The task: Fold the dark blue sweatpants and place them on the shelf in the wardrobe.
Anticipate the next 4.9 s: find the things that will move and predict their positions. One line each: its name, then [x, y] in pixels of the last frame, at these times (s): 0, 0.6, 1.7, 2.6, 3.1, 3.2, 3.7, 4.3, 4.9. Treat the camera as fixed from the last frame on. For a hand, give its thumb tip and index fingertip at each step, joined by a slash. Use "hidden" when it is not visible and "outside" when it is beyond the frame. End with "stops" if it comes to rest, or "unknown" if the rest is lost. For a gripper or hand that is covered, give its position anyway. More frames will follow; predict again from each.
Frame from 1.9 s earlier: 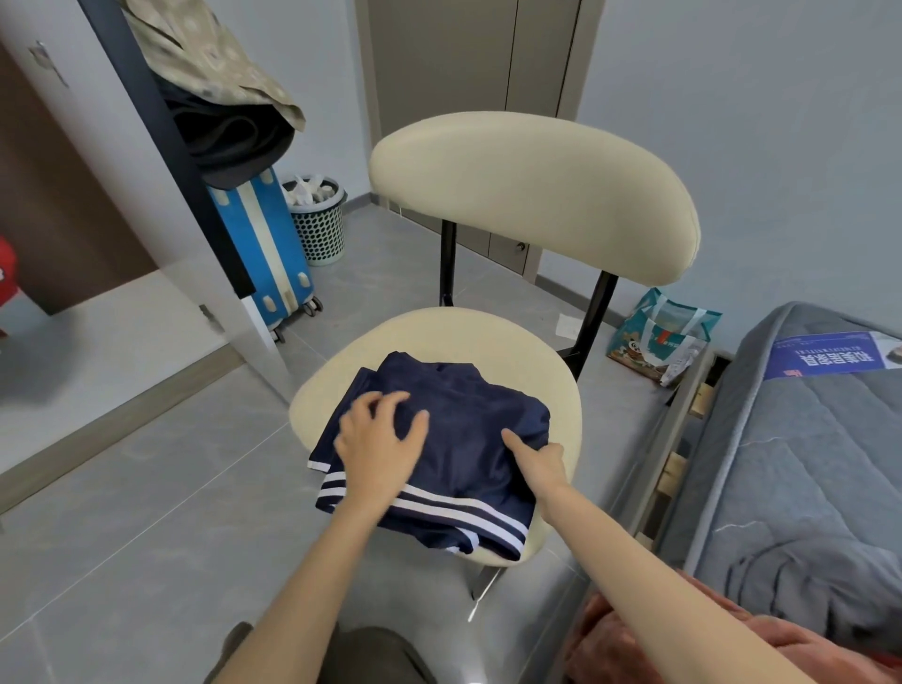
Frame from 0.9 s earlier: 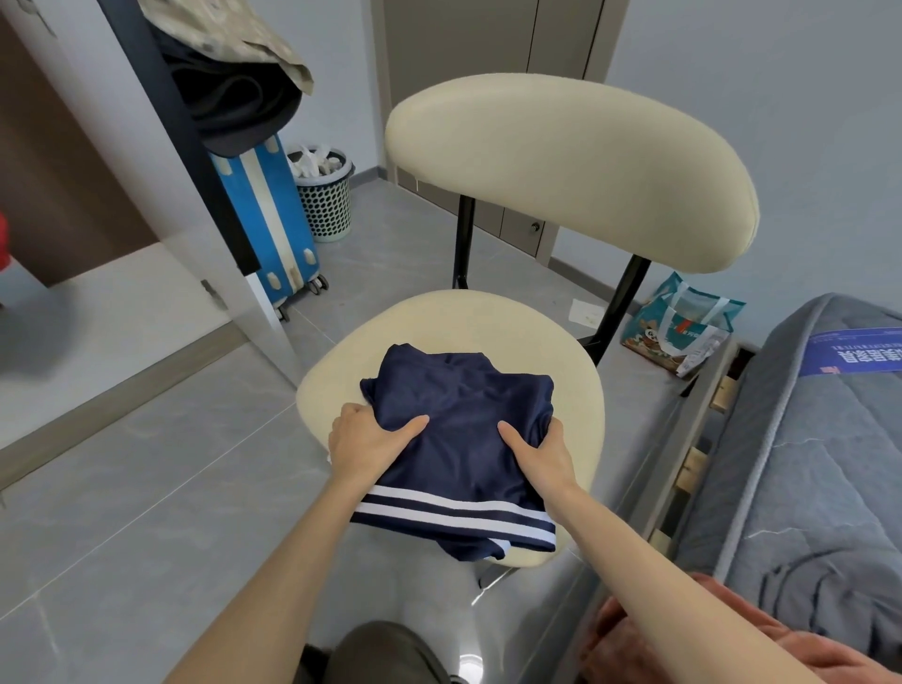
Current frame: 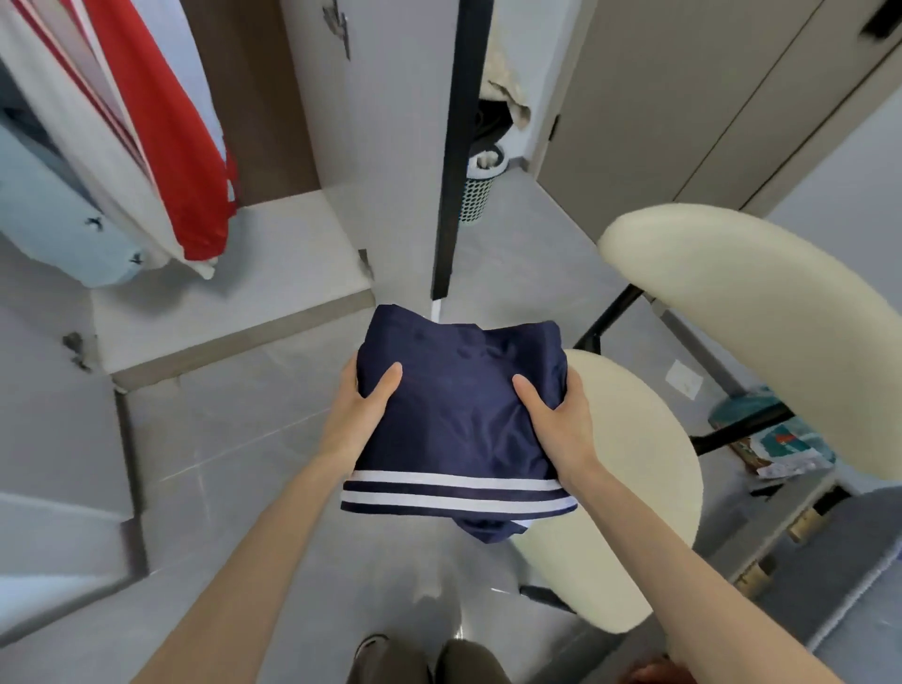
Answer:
navy sweatpants with white stripes: [459, 417] outside hidden hidden hidden hidden hidden hidden hidden
right hand: [517, 375]/[539, 361] outside unknown

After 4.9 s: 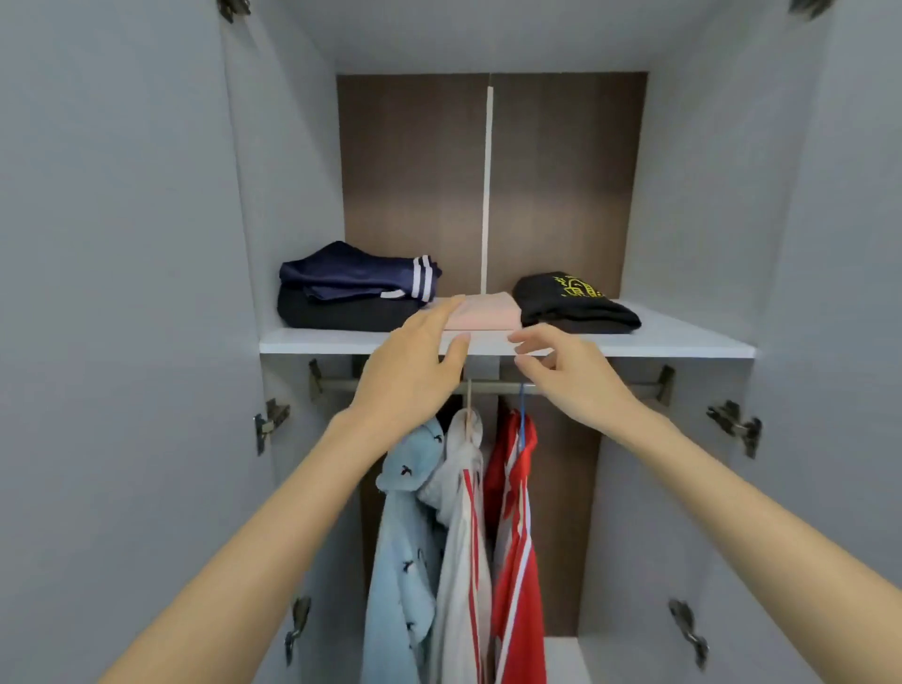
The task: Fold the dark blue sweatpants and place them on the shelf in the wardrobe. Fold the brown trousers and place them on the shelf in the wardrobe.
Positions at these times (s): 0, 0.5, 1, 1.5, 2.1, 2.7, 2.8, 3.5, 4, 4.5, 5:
left hand: [466, 329]/[461, 287] outside/[823, 638] unknown
right hand: [516, 351]/[506, 335] outside unknown

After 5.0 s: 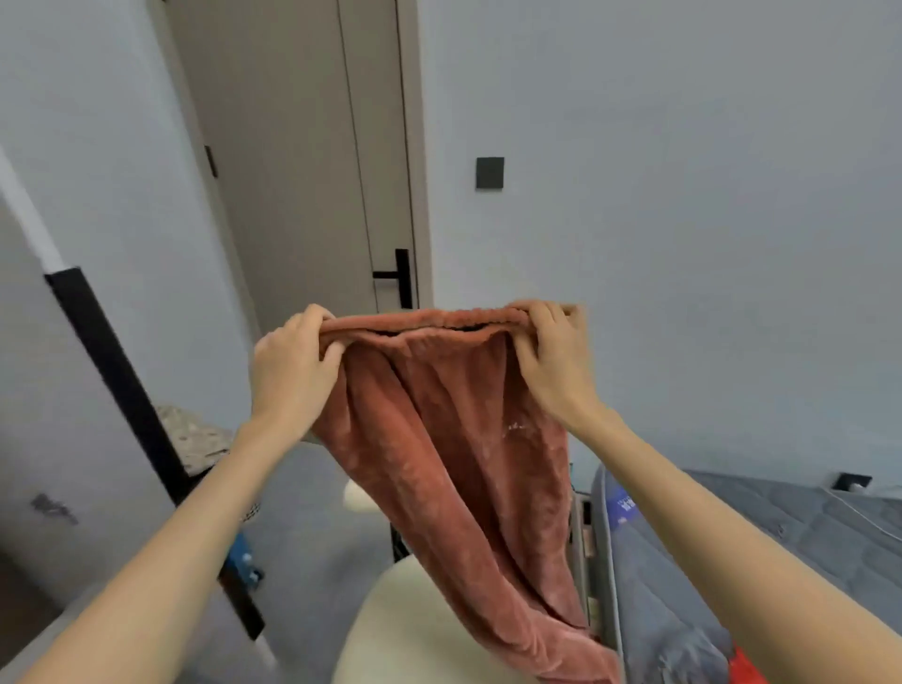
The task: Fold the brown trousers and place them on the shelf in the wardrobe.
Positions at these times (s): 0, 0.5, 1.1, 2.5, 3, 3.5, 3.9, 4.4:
rust-brown fleece trousers: [465, 479] [177, 499] outside outside outside [153, 603] [390, 525] [525, 548]
left hand: [340, 334]/[332, 327] outside outside outside outside [117, 480]/[67, 482] [421, 437]/[394, 430] [635, 466]/[614, 459]
right hand: [522, 326]/[509, 313] [240, 237]/[244, 240] outside [38, 517]/outside [59, 505]/[23, 503] [219, 408]/[185, 407] [438, 389]/[417, 386] [638, 437]/[623, 428]

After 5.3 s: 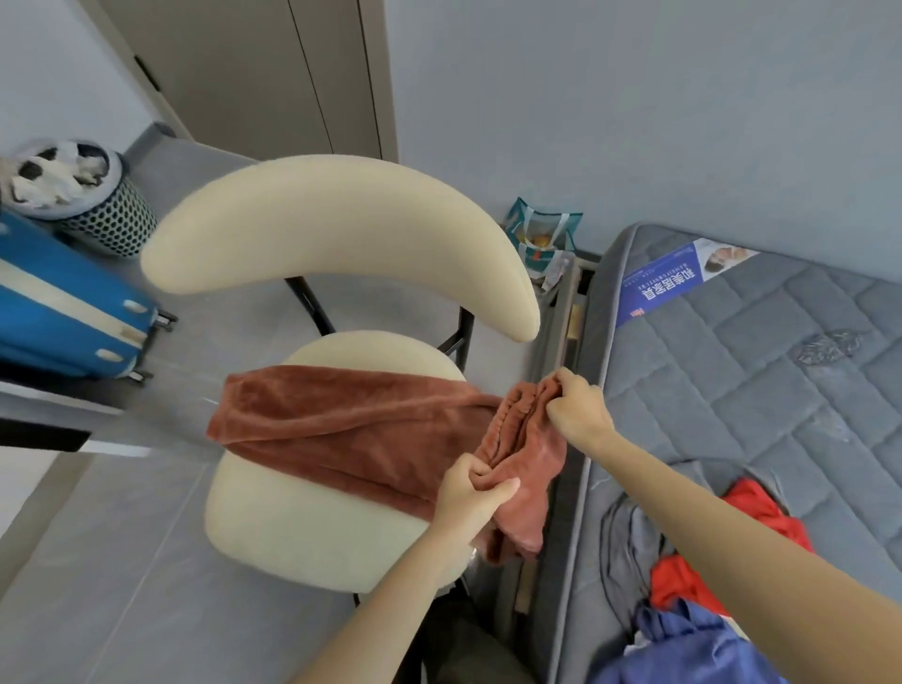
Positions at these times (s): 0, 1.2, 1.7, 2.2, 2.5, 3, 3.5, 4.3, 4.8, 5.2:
rust-brown fleece trousers: [409, 440] [396, 440] [448, 457] [432, 455] [357, 443] [352, 439] [334, 427] [343, 445] [315, 461] [124, 577]
left hand: [515, 480]/[489, 480] [415, 474]/[465, 425] [471, 448]/[469, 424] [398, 447]/[408, 431] [275, 431]/[300, 428] [318, 419]/[297, 420] [292, 403]/[245, 382] [287, 449]/[273, 457] [241, 473]/[231, 472] outside
right hand: [564, 404]/[548, 395] [515, 448]/[504, 477] [562, 445]/[573, 440] [449, 434]/[487, 415] [329, 419]/[339, 396] [371, 446]/[383, 403] [352, 437]/[397, 396] [384, 421]/[431, 389] [352, 429]/[389, 379] [160, 505]/[204, 389]

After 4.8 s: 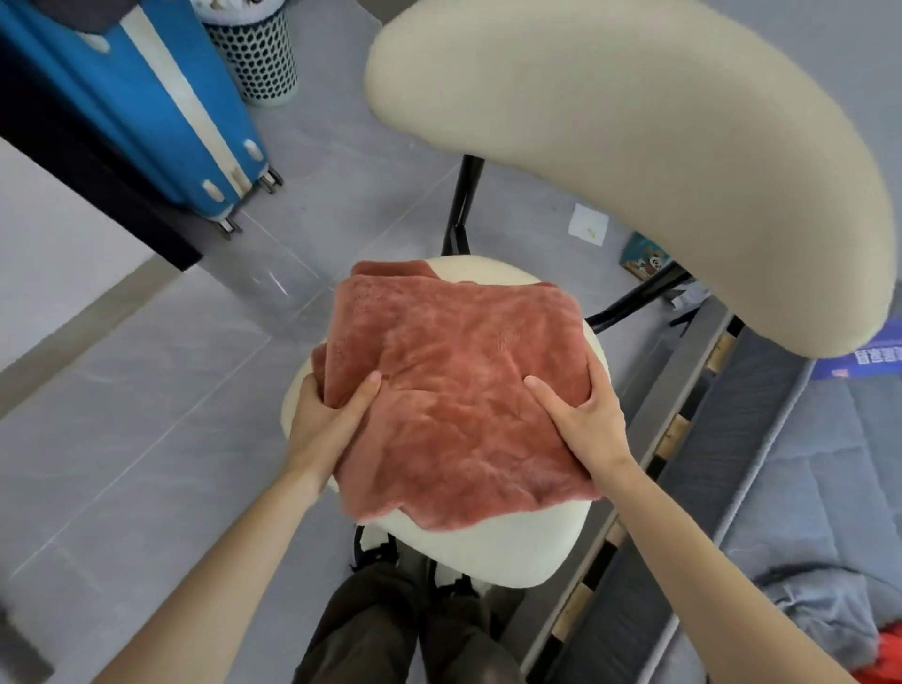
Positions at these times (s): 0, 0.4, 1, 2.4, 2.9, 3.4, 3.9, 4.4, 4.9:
rust-brown fleece trousers: [459, 395] [354, 407] hidden hidden hidden hidden hidden hidden hidden
left hand: [382, 374]/[348, 366] [25, 510]/[40, 492] unknown
right hand: [524, 376]/[575, 333] [441, 387]/[511, 234] unknown

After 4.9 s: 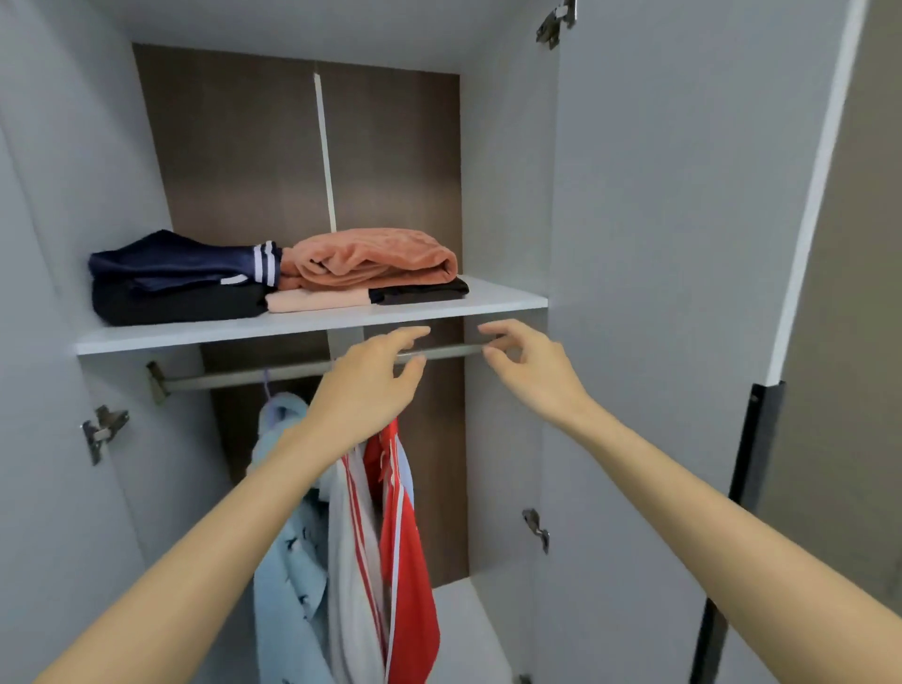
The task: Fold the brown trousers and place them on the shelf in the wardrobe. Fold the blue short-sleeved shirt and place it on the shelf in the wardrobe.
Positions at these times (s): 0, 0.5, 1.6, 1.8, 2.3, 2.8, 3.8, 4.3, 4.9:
left hand: [422, 352]/[428, 319] [649, 646]/[658, 565] unknown
right hand: [491, 346]/[477, 327] [835, 669]/[789, 613] unknown

